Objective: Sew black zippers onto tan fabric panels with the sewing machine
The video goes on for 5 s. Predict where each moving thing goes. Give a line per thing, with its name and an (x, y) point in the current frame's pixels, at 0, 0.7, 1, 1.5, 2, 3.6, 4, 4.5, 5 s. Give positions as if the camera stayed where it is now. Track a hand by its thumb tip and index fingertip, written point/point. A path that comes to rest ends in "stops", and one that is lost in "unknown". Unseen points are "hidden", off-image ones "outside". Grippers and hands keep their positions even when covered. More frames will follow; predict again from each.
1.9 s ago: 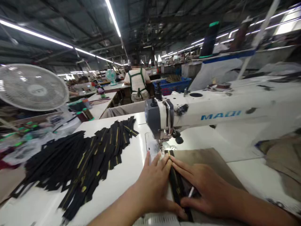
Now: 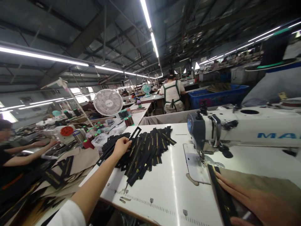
tan fabric panel: hidden (273, 196) (274, 197) (273, 198) (275, 193) (270, 191) (256, 179) (247, 172) (250, 172)
black zipper with gold teeth: hidden (226, 195) (227, 196) (227, 199) (225, 192) (221, 180) (217, 185) (215, 178) (216, 181)
black slotted rectangular trim: (133, 137) (188, 198) (190, 208) (207, 193) (224, 191) (220, 179) (217, 185) (215, 178) (217, 181)
small metal thread snips: hidden (245, 211) (247, 211) (244, 212) (245, 210) hidden (232, 198) (234, 197) (234, 196)
left hand: (134, 143)/(132, 143) outside/(192, 187) (176, 220)/(197, 200) (198, 179)/(207, 175) (215, 175)/(220, 174) (213, 176)/(219, 175) (210, 174)/(215, 171) (207, 169)/(213, 169) (206, 170)/(213, 169)

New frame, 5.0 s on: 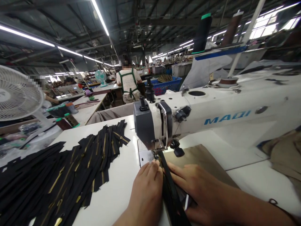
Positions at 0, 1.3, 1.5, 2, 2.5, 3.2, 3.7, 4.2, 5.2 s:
tan fabric panel: (195, 163) (196, 170) (197, 171) (197, 173) (196, 170) (188, 156) (188, 152) (190, 146) (192, 147)
black zipper with gold teeth: (169, 187) (163, 173) (163, 174) (164, 177) (164, 176) (160, 161) (159, 159) (160, 158) (162, 158)
black slotted rectangular trim: (170, 187) (165, 173) (166, 174) (167, 177) (168, 176) (164, 161) stops
small metal thread snips: (187, 202) outside outside outside outside (179, 201) (178, 197) (171, 159) (175, 178)
left hand: (159, 175)/(165, 170) (157, 174)/(165, 171) (158, 174)/(165, 170) (159, 182)/(165, 177) (159, 185)/(167, 180) (154, 173)/(160, 168) (156, 172)/(161, 169) (160, 177)/(166, 167) (160, 177)/(167, 169)
right hand: (181, 208)/(160, 175) (186, 209)/(166, 191) (195, 216)/(167, 192) outside/(169, 196) outside/(169, 196) (178, 189)/(163, 181) (175, 187)/(162, 181) (174, 159)/(171, 158) (165, 149)/(167, 150)

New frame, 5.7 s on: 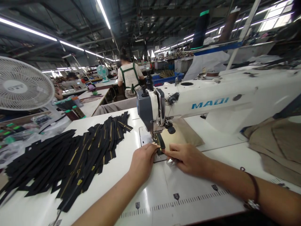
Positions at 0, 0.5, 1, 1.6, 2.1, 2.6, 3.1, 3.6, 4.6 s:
tan fabric panel: (181, 135) (183, 135) (183, 133) (182, 134) (179, 129) (181, 128) (180, 130) (178, 130) (179, 127)
small metal thread snips: (171, 162) (173, 163) (179, 159) (170, 158) (165, 149) (167, 147) (164, 154) (165, 152) (168, 151)
left hand: (156, 150)/(160, 148) (160, 153)/(162, 152) (160, 157)/(164, 151) (158, 159)/(162, 155) (156, 148)/(158, 147) (154, 144)/(155, 145) (155, 149)/(157, 149) (152, 147)/(155, 145) (152, 145)/(157, 144)
right hand: (172, 157)/(162, 153) (171, 157)/(168, 160) (171, 154)/(168, 155) (166, 153)/(161, 154) (165, 145)/(158, 145) (173, 145)/(167, 146) (163, 148)/(156, 146) (162, 145)/(157, 146) (163, 145)/(157, 142)

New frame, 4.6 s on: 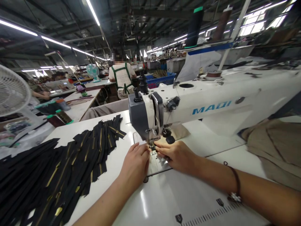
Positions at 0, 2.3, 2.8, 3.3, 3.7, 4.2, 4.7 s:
tan fabric panel: (177, 133) (183, 165) (186, 173) (197, 214) (195, 211) (201, 207) (192, 188)
black zipper with gold teeth: (152, 146) (173, 143) (173, 145) (182, 170) (178, 170) (170, 169) (169, 160)
black slotted rectangular trim: (153, 146) (173, 140) (174, 143) (180, 166) (175, 167) (168, 166) (170, 159)
small metal thread snips: (166, 161) hidden hidden (206, 192) (182, 186) (175, 166) (171, 155)
left hand: (149, 155)/(154, 153) (158, 164)/(157, 151) (160, 166)/(156, 150) (164, 193)/(164, 171) (156, 168)/(158, 172) (162, 180)/(161, 171) (157, 164)/(158, 168)

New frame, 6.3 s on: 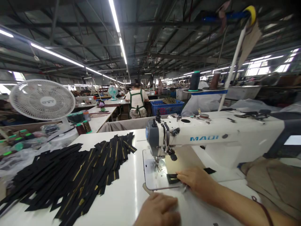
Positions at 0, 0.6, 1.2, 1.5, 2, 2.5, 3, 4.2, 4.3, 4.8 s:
tan fabric panel: (184, 160) (181, 158) (183, 159) (182, 158) (181, 159) (180, 154) (181, 155) (180, 156) (180, 155) (176, 154)
black zipper with gold teeth: (188, 175) (179, 167) (180, 169) (180, 169) (179, 169) (177, 162) (178, 164) (176, 164) stops
black slotted rectangular trim: (189, 173) (180, 165) (181, 167) (181, 167) (180, 167) (178, 160) (179, 161) (178, 162) (178, 161) (175, 162)
small metal thread snips: (184, 188) (171, 183) (172, 184) (172, 184) (171, 183) (171, 176) (173, 178) (171, 178) (171, 178) (191, 109)
left hand: (181, 220)/(182, 213) (159, 179)/(162, 175) (161, 177)/(164, 171) (153, 172)/(158, 171) (154, 171)/(157, 167) (158, 178)/(163, 173) (152, 171)/(155, 165) (160, 180)/(161, 170) (161, 180)/(161, 170) (163, 181)/(160, 169)
right hand: (184, 177)/(180, 181) (170, 175)/(164, 170) (170, 174)/(164, 170) (170, 175)/(164, 171) (170, 175)/(164, 171) (168, 168)/(163, 167) (169, 170)/(164, 169) (169, 171)/(164, 171) (169, 170)/(164, 171) (184, 114)/(180, 111)

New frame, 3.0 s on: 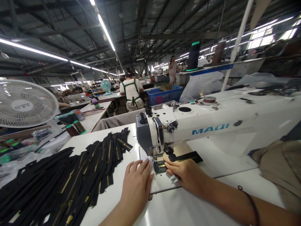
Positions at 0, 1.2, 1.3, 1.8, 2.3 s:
small metal thread snips: (174, 178) (172, 178) (172, 178) (191, 93) (192, 60)
left hand: (149, 173)/(153, 164) (159, 180)/(159, 169) (160, 180)/(160, 169) (164, 180)/(159, 168) (166, 182)/(161, 171)
right hand: (169, 169)/(163, 167) (168, 170)/(164, 170) (168, 169)/(163, 170) (182, 102)/(176, 99) (180, 68)/(184, 69)

